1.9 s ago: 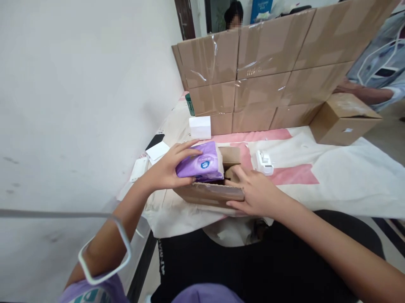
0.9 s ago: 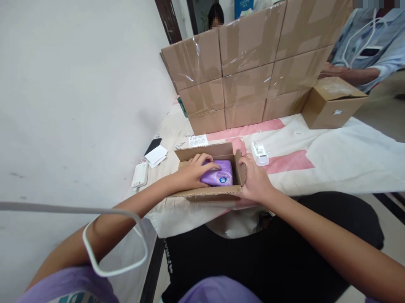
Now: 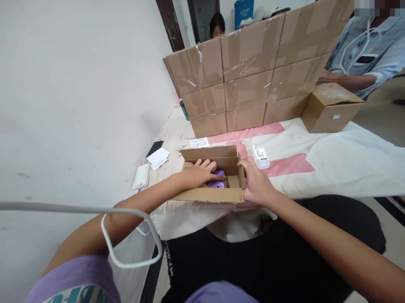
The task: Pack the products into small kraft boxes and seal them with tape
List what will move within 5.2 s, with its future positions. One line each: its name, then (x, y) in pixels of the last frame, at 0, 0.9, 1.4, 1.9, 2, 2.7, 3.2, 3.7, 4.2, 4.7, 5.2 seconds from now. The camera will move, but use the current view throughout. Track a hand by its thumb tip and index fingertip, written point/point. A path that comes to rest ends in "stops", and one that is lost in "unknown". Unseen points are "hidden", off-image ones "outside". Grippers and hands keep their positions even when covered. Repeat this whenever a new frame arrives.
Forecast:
small kraft box: (210, 183) (210, 181) (211, 176) (214, 168) (213, 165) (205, 165) stops
left hand: (215, 186)/(224, 179) (206, 156)/(209, 152) (179, 167)/(194, 170) (211, 178)/(210, 159) (210, 175)/(210, 157) (272, 183)/(274, 165) (271, 170)/(254, 144) (268, 169)/(255, 144) (268, 169)/(255, 145) (265, 169)/(255, 145) (263, 168)/(255, 146)
right hand: (236, 185)/(237, 167) (235, 183)/(228, 163) (235, 173)/(241, 150) (277, 139)/(271, 149) (272, 141)/(269, 154) unknown

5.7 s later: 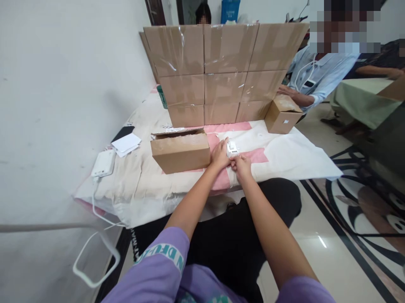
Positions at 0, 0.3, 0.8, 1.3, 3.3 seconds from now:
strip of clear tape: hidden (234, 154) (233, 149) (234, 151) (185, 142)
left hand: (232, 159)/(228, 139) (233, 157)/(229, 138) (228, 145)/(234, 148) (233, 152)/(236, 153) (184, 145)/(182, 134)
right hand: (233, 154)/(233, 159) (234, 153)/(236, 158) (232, 152)/(236, 151) (233, 151)/(233, 153) (194, 149)/(186, 138)

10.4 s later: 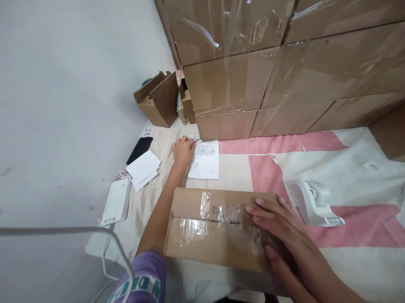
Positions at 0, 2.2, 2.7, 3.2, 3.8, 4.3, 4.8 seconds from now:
white sheet of small labels: (204, 160) hidden hidden (202, 166) (195, 156) (210, 161) (227, 172)
right hand: (272, 247)/(254, 221) (274, 249)/(256, 222) (275, 250)/(258, 225) stops

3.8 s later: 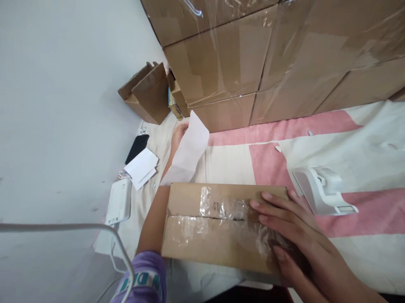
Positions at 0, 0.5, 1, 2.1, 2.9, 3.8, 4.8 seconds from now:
white sheet of small labels: (189, 150) (202, 154) (222, 164) (220, 157) (219, 156) (221, 159) (223, 155)
left hand: (187, 124)/(190, 127) (180, 109)/(205, 109) (221, 131)/(238, 135) (224, 159)/(225, 145) (226, 153)/(224, 142) (218, 145)/(221, 140) (215, 134)/(217, 135)

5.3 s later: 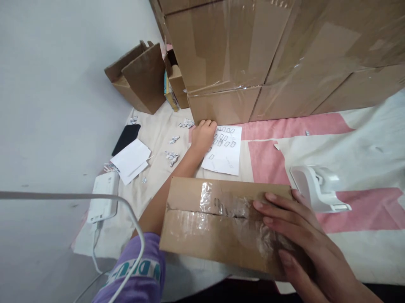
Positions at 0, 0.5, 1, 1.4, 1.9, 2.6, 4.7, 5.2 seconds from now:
white sheet of small labels: (223, 150) (223, 150) (223, 150) (223, 150) (223, 150) (148, 171) (253, 190) (253, 190)
left hand: (215, 127)/(216, 129) (213, 129)/(217, 128) (211, 127)/(215, 126) (211, 123)/(213, 125) (190, 106)/(189, 109) (120, 161)/(120, 157) unknown
right hand: (279, 250)/(263, 224) (280, 249)/(264, 224) (281, 250)/(263, 225) (281, 250)/(264, 225) (281, 254)/(267, 234) (296, 291)/(277, 268) (290, 283)/(272, 258) (292, 282)/(273, 258)

